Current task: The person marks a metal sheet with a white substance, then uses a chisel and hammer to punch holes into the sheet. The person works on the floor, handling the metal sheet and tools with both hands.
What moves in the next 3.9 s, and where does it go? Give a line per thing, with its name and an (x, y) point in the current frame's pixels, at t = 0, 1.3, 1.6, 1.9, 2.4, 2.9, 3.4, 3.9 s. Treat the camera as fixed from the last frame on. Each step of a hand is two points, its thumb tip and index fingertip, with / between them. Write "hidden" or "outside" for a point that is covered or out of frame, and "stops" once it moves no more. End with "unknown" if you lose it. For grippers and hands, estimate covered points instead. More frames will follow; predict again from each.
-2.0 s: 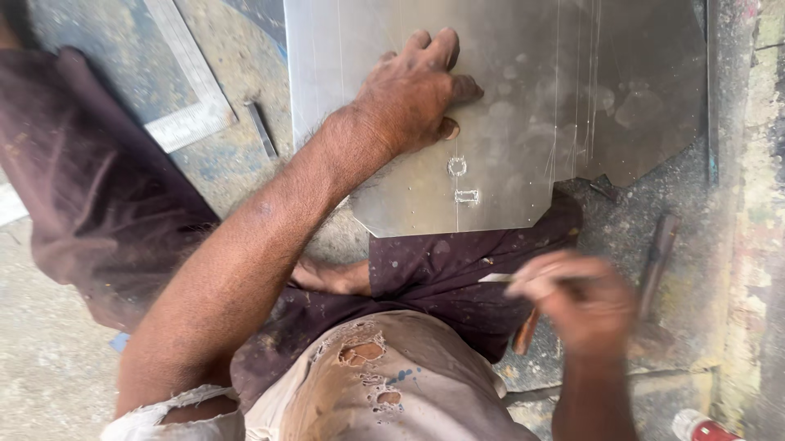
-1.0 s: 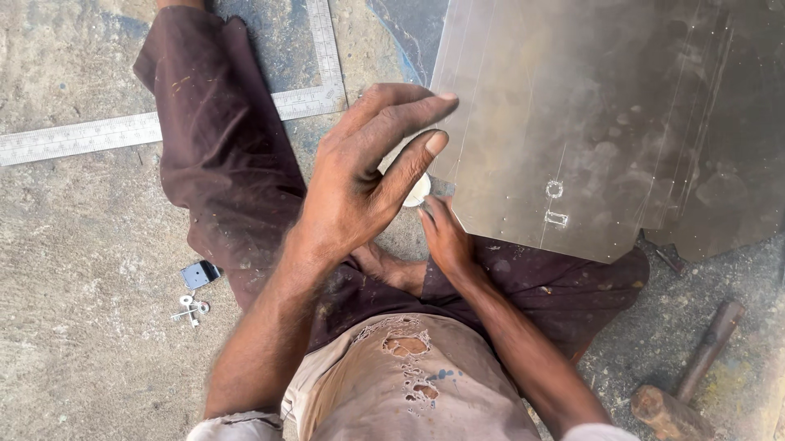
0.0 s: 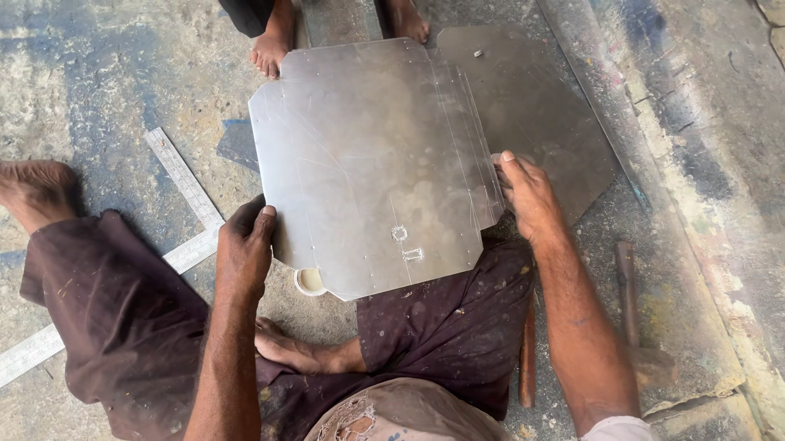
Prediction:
metal template sheet with round and rectangular cutouts: (372, 165) (380, 162) (390, 135) (399, 115) (407, 102) (400, 88) (408, 85) (386, 126)
left hand: (269, 208)/(267, 199) (279, 214)/(269, 199) (295, 189)/(290, 177) (302, 168)/(298, 157) (308, 158)/(303, 148) (304, 142)/(299, 133) (299, 146)/(290, 136) (233, 163)/(236, 144)
right hand: (508, 156)/(494, 159) (506, 166)/(497, 162) (522, 165)/(512, 157) (532, 155)/(524, 152) (538, 148)/(527, 146) (525, 136)/(519, 134) (539, 131)/(539, 121) (526, 149)/(518, 127)

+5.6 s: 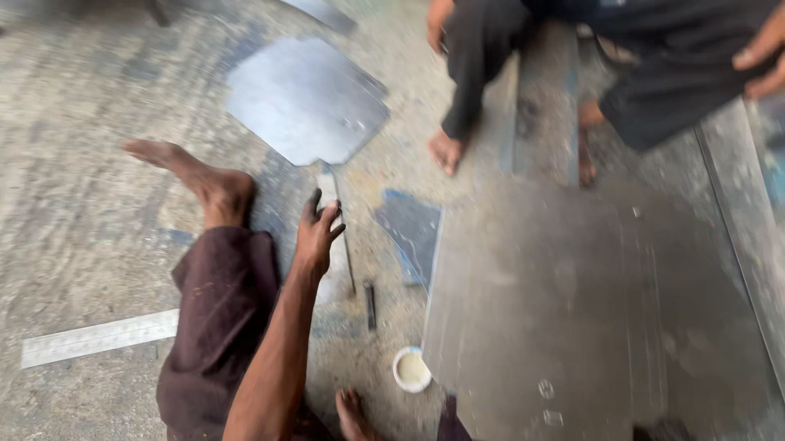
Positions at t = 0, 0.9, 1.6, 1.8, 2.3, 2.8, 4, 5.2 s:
metal sheet with white circle and rectangle marks: (546, 312) (523, 289) (515, 261) (518, 259) (531, 247) (509, 231) (558, 305) (558, 305)
small flat steel chisel: (370, 306) (370, 306) (370, 306) (370, 306) (370, 306) (370, 306) (370, 306) outside
left hand: (331, 196)/(313, 187) (457, 386)/(447, 380) (465, 327)/(443, 299) (463, 321)/(443, 294) (426, 303)/(410, 287) (333, 323)/(328, 325) (331, 349)/(328, 337) outside
right hand: (683, 431)/(685, 424) outside (688, 440)/(695, 433) (685, 436)/(694, 429) (682, 429)/(688, 423) (680, 434)/(671, 426) outside outside

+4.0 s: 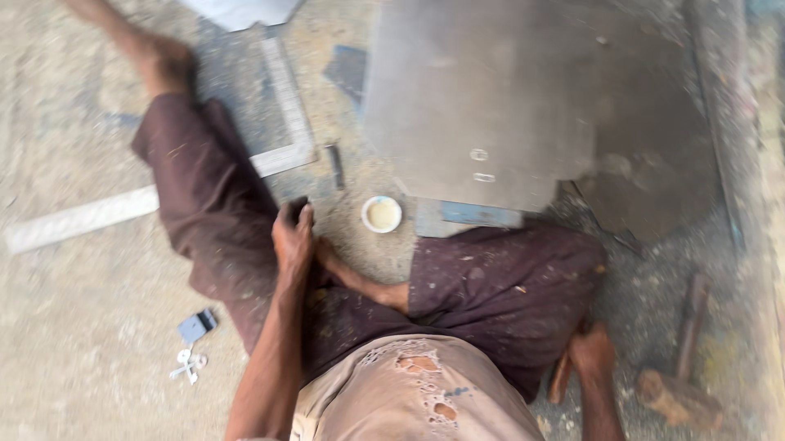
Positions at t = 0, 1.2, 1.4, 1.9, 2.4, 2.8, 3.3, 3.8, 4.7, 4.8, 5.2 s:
small flat steel chisel: (335, 165) (337, 248) (374, 279) (409, 325) (415, 377) (459, 364) (634, 346) (596, 411) hidden hidden hidden
left hand: (306, 207)/(303, 200) (329, 252)/(340, 229) (357, 279)/(380, 261) (389, 326)/(417, 318) (397, 366)/(415, 369) (435, 358)/(438, 357) (284, 346)/(273, 337) (265, 427)/(234, 421) (269, 425)/(227, 419) (270, 422)/(227, 417) (260, 434)/(219, 431)
right hand: (573, 323)/(588, 326) (568, 284)/(574, 274) (521, 325)/(523, 299) (438, 386)/(442, 348) (436, 412)/(440, 398) (462, 381)/(463, 354) (616, 356)/(619, 349) (591, 406)/(605, 409) (592, 410)/(607, 400) (587, 414)/(602, 404) (594, 421)/(606, 414)

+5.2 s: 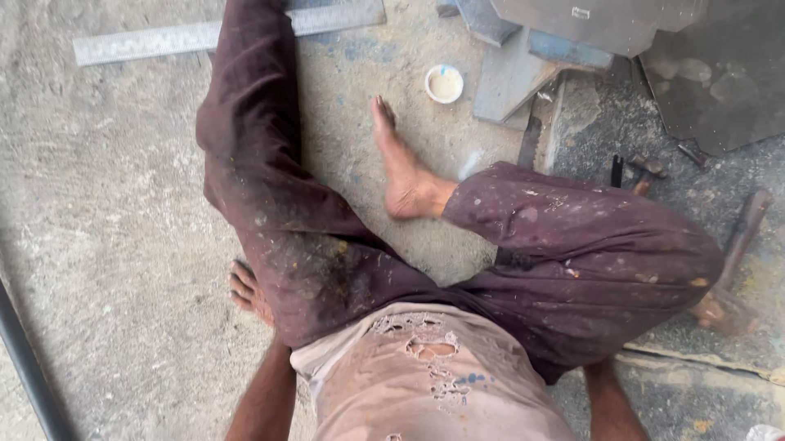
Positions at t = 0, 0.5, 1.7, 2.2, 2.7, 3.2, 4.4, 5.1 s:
left hand: (280, 257)/(242, 244) (213, 244)/(194, 236) (263, 159)/(228, 143) (259, 142)/(234, 131) (263, 139)/(238, 127) (271, 147)/(245, 135) (281, 149)/(253, 134) (283, 148)/(253, 133)
right hand: (606, 299)/(619, 297) (566, 203)/(573, 176) (424, 153)/(425, 165) (454, 146)/(454, 150) (456, 143)/(460, 130) (416, 156)/(412, 144) (433, 174)/(434, 174) (438, 163)/(437, 160)

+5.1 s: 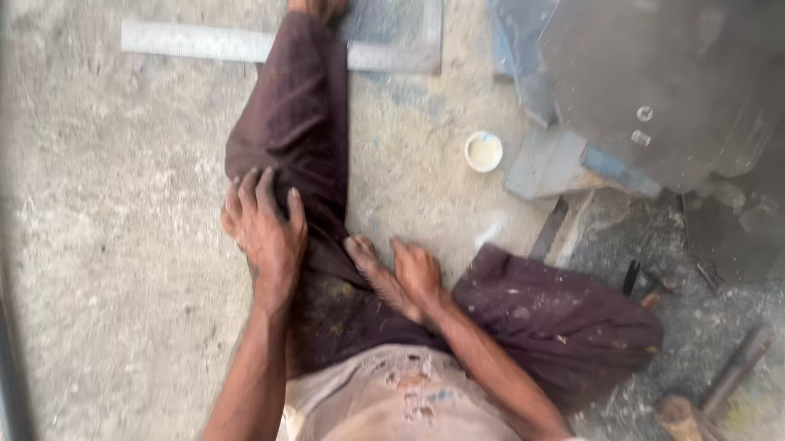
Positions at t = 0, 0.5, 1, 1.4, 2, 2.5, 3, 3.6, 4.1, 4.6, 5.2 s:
small flat steel chisel: hidden hidden hidden hidden hidden hidden hidden (499, 272) (513, 318) (521, 327) (499, 303)
left hand: (289, 197)/(262, 176) (292, 193)/(261, 172) (289, 190)/(260, 168) (291, 190)/(259, 168) (295, 191)/(262, 168) (292, 187)/(260, 165) (299, 186)/(266, 161) (399, 235)/(397, 212) (497, 321)/(502, 286) (512, 343)/(507, 316) (485, 302)/(481, 295)
right hand: (443, 228)/(442, 223) (480, 228)/(480, 213) (438, 237)/(435, 227) (437, 237)/(435, 229) (454, 239)/(458, 230) (456, 230)/(460, 235) (481, 228)/(482, 220) (505, 270)/(498, 248) (533, 309)/(510, 281) (539, 331)/(516, 316) (495, 314)/(508, 287)

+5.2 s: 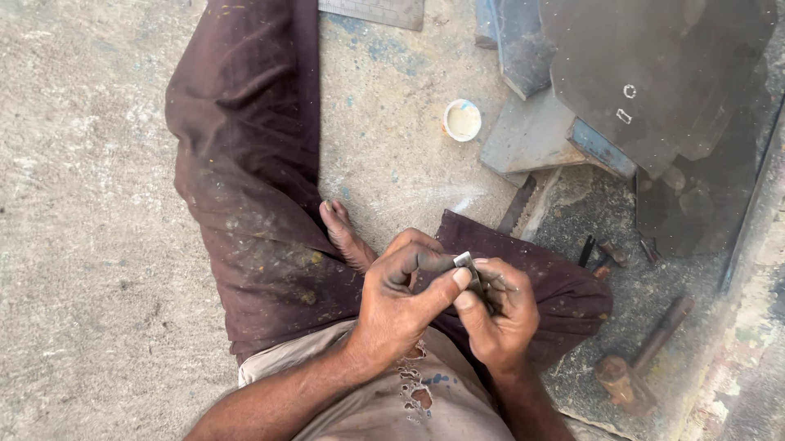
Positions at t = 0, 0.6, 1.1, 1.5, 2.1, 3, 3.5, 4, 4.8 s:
small flat steel chisel: (475, 281) (479, 285) (478, 213) hidden hidden hidden hidden hidden hidden
left hand: (463, 280)/(457, 273) (458, 272)/(455, 271) (269, 182)/(256, 167) (227, 183)/(213, 165) (227, 183)/(208, 160) (232, 186)/(211, 162) (231, 189)/(209, 164) (218, 188)/(195, 166) (229, 192)/(206, 164)
right hand: (468, 292)/(482, 264) (464, 285)/(484, 265) (472, 217)/(471, 203) (414, 220)/(418, 221) (403, 214)/(407, 217) (446, 210)/(446, 202) (415, 202)/(422, 191) (408, 209)/(409, 200) (431, 210)/(432, 211)

